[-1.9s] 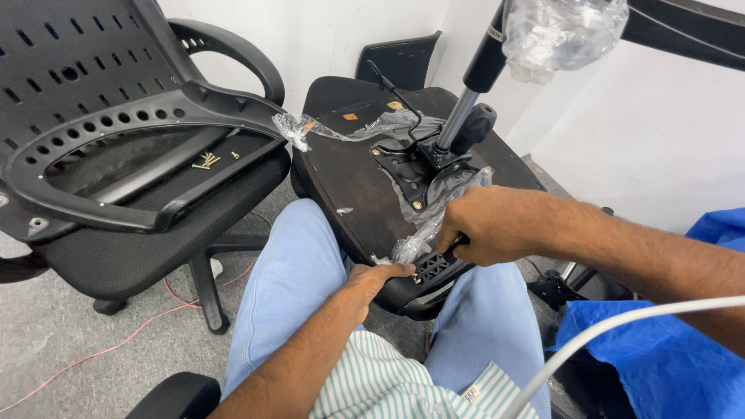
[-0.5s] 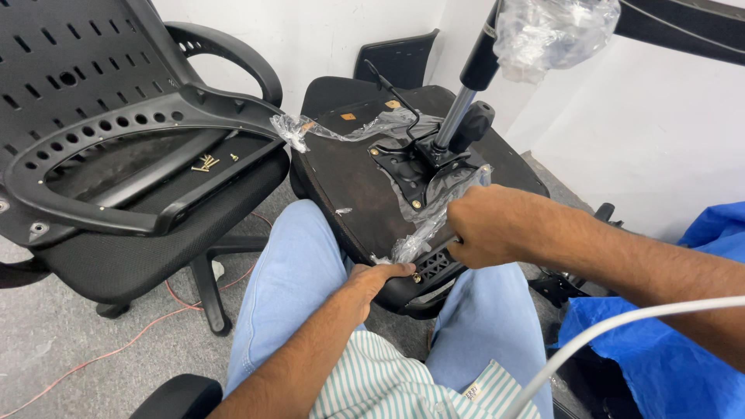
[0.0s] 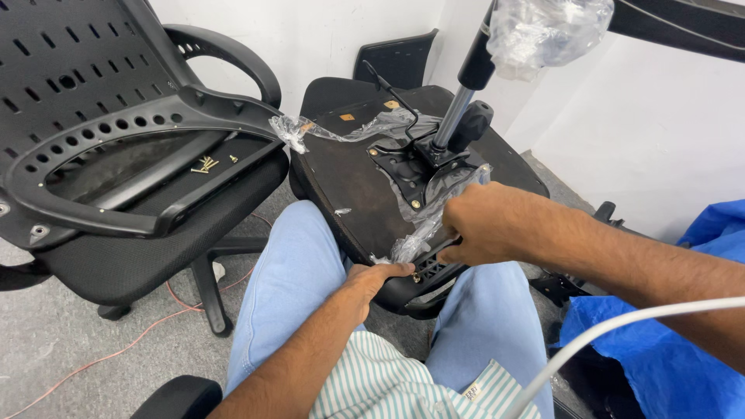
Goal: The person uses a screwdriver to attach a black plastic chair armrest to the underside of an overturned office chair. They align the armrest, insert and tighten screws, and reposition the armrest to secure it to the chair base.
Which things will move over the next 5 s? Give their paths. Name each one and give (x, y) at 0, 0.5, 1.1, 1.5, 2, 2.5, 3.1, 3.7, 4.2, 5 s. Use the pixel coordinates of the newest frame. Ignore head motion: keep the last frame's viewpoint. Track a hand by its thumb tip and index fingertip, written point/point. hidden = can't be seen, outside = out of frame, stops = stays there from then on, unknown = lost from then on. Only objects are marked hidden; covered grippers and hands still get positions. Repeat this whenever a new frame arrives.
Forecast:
black-handled screwdriver: (452, 241) (454, 246) (455, 245) (454, 244) (441, 242) (436, 240) (438, 239) stops
left hand: (412, 270)/(389, 272) (413, 270)/(388, 275) (413, 270)/(387, 275) (412, 269)/(394, 269) (402, 261)/(387, 264) (394, 260)/(386, 263) (396, 261)/(372, 264) (396, 260)/(369, 262) (398, 262)/(370, 262) (399, 263)/(365, 264)
right hand: (455, 256)/(474, 245) (472, 252)/(447, 245) (470, 252)/(455, 241) (460, 244)/(487, 242) (458, 245)/(444, 232) (451, 240)/(433, 233) (456, 242)/(433, 234) (453, 242)/(464, 238) (450, 237)/(472, 234) (459, 241)/(435, 232)

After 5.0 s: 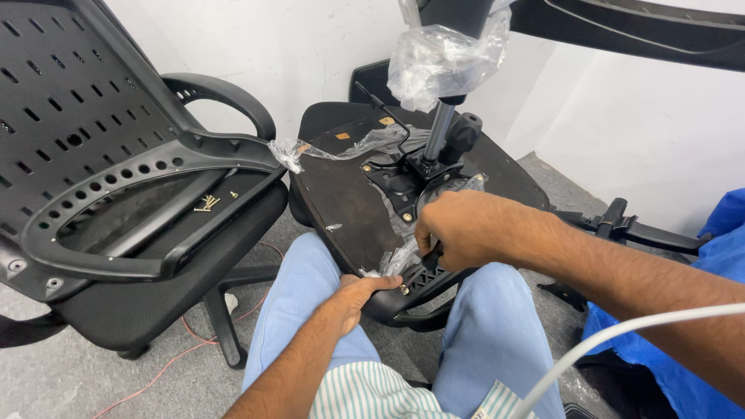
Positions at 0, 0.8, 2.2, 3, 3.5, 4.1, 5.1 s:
black-handled screwdriver: (432, 257) (432, 257) (431, 255) (431, 254) (426, 259) (440, 252) (433, 235)
left hand: (399, 281)/(368, 283) (398, 281)/(369, 282) (400, 281)/(364, 284) (399, 279)/(377, 281) (392, 285)/(385, 288) (385, 286)/(389, 267) (403, 288)/(413, 284)
right hand: (447, 259)/(424, 250) (448, 256)/(421, 249) (445, 257)/(422, 248) (443, 256)/(434, 241) (438, 255)/(437, 246) (450, 266)/(433, 255) (424, 250)/(435, 207)

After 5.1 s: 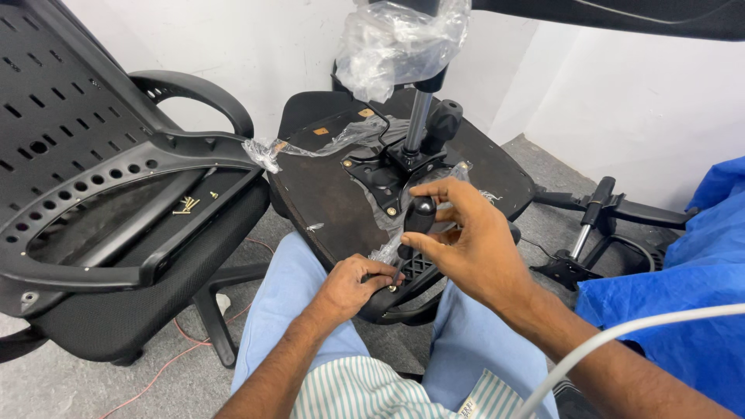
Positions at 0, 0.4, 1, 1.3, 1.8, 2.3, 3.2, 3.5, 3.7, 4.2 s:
left hand: (392, 281)/(402, 277) (393, 282)/(401, 278) (394, 282)/(399, 272) (391, 282)/(397, 271) (402, 275)/(409, 268) (407, 277)/(403, 266) (412, 276)/(399, 262) (408, 265)/(411, 256) (409, 265)/(409, 255) (413, 274)/(406, 257)
right hand: (407, 242)/(416, 196) (408, 231)/(410, 189) (426, 229)/(422, 197) (420, 229)/(419, 199) (421, 226)/(424, 204) (424, 223)/(432, 197) (417, 220)/(433, 189) (431, 220)/(433, 185) (435, 219)/(426, 185) (428, 219)/(429, 185)

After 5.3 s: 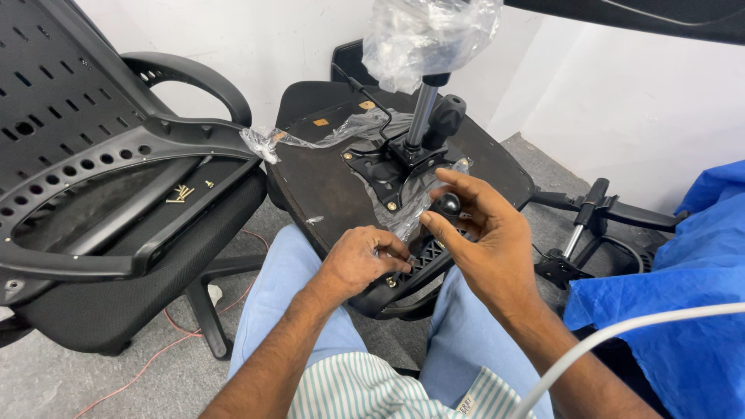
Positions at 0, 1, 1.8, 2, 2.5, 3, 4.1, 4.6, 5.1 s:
right hand: (427, 222)/(439, 174) (426, 221)/(439, 179) (428, 221)/(435, 179) (436, 218)/(435, 173) (421, 222)/(420, 184) (442, 220)/(430, 179) (439, 218)/(433, 177) (436, 216)/(432, 177) (443, 216)/(444, 173)

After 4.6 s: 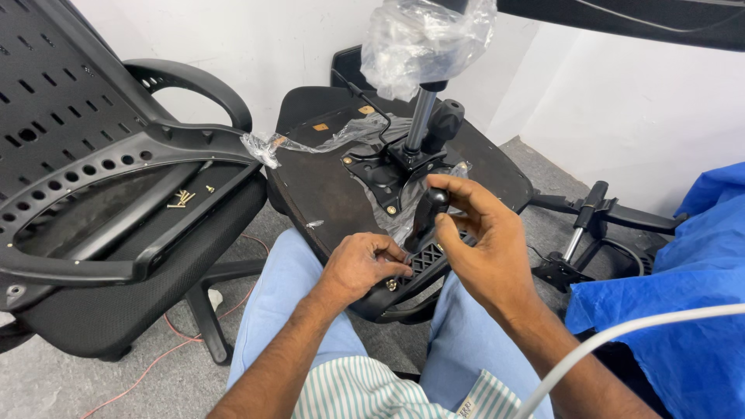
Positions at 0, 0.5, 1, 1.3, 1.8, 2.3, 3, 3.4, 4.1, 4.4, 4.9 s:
black-handled screwdriver: (426, 216) (437, 214) (435, 215) (459, 206) (471, 207) (458, 230) (435, 252) (494, 261) (534, 256) (546, 246) (558, 269)
overturned black office chair: (392, 185) (392, 185) (392, 185) (392, 185) (392, 185) (392, 185) (392, 185) (398, 187) (406, 188) (408, 191) (417, 185)
black plastic armrest: (427, 264) (427, 264) (427, 264) (427, 264) (427, 264) (427, 264) (427, 264) (433, 264) (449, 256) (449, 261) (443, 269)
brass screw: (392, 284) (392, 282) (393, 283) (394, 276) (397, 266) (399, 256) (381, 220) (417, 206) stops
left hand: (410, 275)/(405, 262) (400, 276)/(405, 260) (396, 278)/(402, 264) (395, 291)/(399, 284) (409, 290)/(388, 280) (387, 254)/(389, 248) (354, 225)/(349, 218) (344, 241)/(296, 239) (426, 304)/(442, 239) (408, 320)/(433, 250) (393, 290)/(429, 256)
right hand: (434, 217)/(430, 179) (442, 217)/(442, 175) (428, 222)/(437, 177) (451, 214)/(463, 166) (464, 211)/(477, 166) (432, 225)/(434, 201) (409, 253)/(411, 242) (461, 238)/(472, 250) (502, 215)/(513, 236) (509, 203)/(518, 232) (510, 224)/(521, 249)

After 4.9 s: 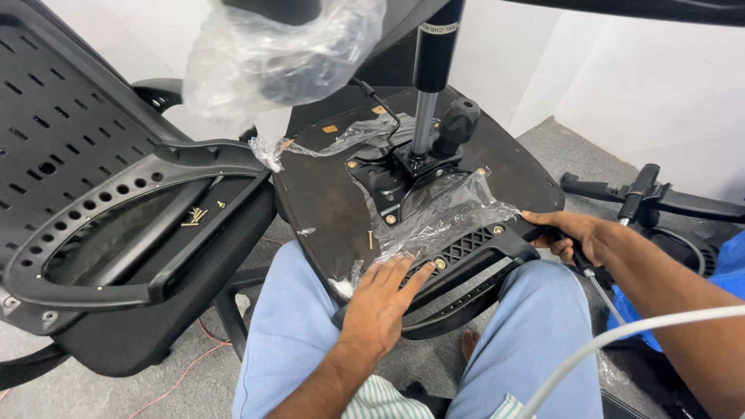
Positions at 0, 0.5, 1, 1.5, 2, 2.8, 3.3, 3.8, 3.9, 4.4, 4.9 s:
black-handled screwdriver: (581, 261) (573, 279) (549, 293) (516, 235) (450, 202) (428, 220) (418, 225) stops
overturned black office chair: (407, 190) (402, 186) (399, 184) (402, 185) (392, 186) stops
black plastic armrest: (445, 275) (419, 282) (406, 282) stops
left hand: (395, 301)/(428, 262) (361, 312)/(401, 268) (345, 310)/(386, 266) (386, 314)/(394, 274) (413, 282)/(415, 317) (396, 268)/(386, 289) (396, 269)/(388, 286) (394, 266)/(391, 285) (394, 267)/(391, 285) (396, 266)/(390, 287) (397, 265)/(388, 293)
right hand: (523, 215)/(538, 241) (518, 234)/(526, 264) (505, 245)/(514, 270) (527, 195)/(522, 189) (444, 194)/(458, 155) (416, 226)/(429, 184) (404, 238)/(417, 199) (408, 225)/(421, 186) (409, 221)/(422, 188) (407, 229)/(416, 196) (414, 219)/(423, 185)

